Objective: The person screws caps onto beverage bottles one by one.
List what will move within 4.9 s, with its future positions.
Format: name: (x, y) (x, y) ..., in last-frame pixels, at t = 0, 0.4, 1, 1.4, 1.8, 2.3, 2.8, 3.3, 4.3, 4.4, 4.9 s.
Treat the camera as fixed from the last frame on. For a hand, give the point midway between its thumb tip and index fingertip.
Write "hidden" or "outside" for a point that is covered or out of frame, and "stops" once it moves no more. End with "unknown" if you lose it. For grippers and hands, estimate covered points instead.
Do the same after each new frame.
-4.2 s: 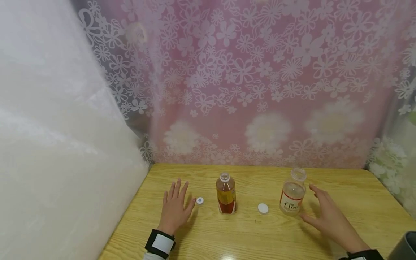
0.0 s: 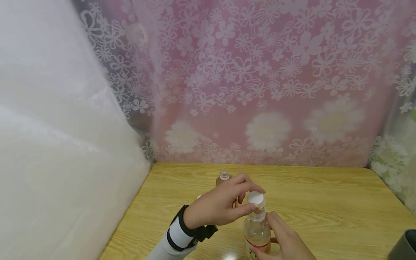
clear bottle with red and white label: (257, 234) (258, 234) (257, 234) (256, 233) (256, 233) (257, 233) (258, 233) (258, 237) (183, 186) (175, 177) (170, 166)
large plain white cap: (256, 198) (255, 206) (254, 207) (253, 206) (253, 207) (253, 208) (254, 208) (257, 211) (175, 162) (169, 157) (165, 149)
left hand: (263, 199) (263, 208) (261, 209) (265, 209) (262, 211) (263, 210) (264, 211) (267, 215) (187, 166) (180, 160) (172, 150)
right hand: (254, 229) (254, 228) (253, 226) (252, 228) (252, 228) (251, 227) (253, 228) (253, 230) (251, 222) (253, 219) (257, 217)

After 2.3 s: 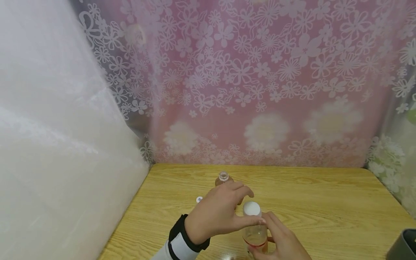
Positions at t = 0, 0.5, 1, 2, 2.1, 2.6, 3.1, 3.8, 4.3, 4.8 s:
clear bottle with red and white label: (255, 235) (257, 235) (257, 239) (181, 188) (173, 178) (168, 167) stops
amber tea bottle: (222, 183) (222, 183) (222, 183) (222, 183) (222, 183) (222, 183) (222, 183) (222, 183) (204, 195) (228, 216)
large plain white cap: (252, 209) (253, 210) (255, 213) (173, 163) (167, 158) (163, 150) stops
left hand: (261, 211) (262, 213) (266, 217) (185, 167) (178, 161) (170, 152) (169, 150) (172, 159) (184, 172) (204, 195)
right hand: (250, 229) (252, 230) (251, 232) (250, 223) (251, 221) (256, 219) (254, 219) (232, 188) (225, 188) (247, 210)

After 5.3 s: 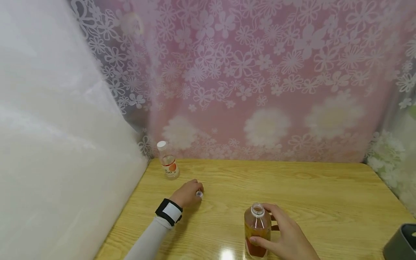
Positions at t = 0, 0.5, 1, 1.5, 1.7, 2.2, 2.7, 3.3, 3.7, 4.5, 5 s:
small white cap with printed code: (200, 194) (228, 189) (256, 210) (254, 211) (255, 211) (256, 211) (257, 216) (255, 216) (255, 212) stops
left hand: (205, 195) (234, 190) (262, 211) (259, 215) (261, 215) (263, 215) (264, 216) (261, 218) (261, 214) stops

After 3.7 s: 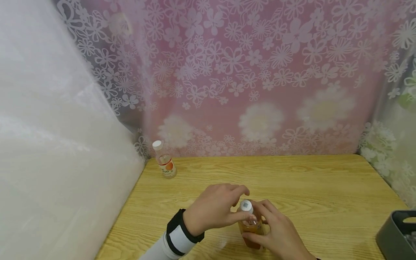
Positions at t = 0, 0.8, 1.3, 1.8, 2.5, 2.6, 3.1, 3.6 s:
amber tea bottle: (250, 227) (249, 226) (250, 225) (250, 227) (249, 230) (250, 227) (251, 220) (217, 180)
small white cap with printed code: (246, 206) (246, 206) (247, 203) (249, 205) (246, 208) (247, 204) (250, 201) (213, 165)
left hand: (254, 207) (254, 208) (255, 205) (258, 210) (257, 211) (257, 210) (259, 211) (221, 170)
right hand: (245, 218) (244, 215) (245, 215) (246, 217) (245, 217) (245, 216) (248, 211) (255, 205)

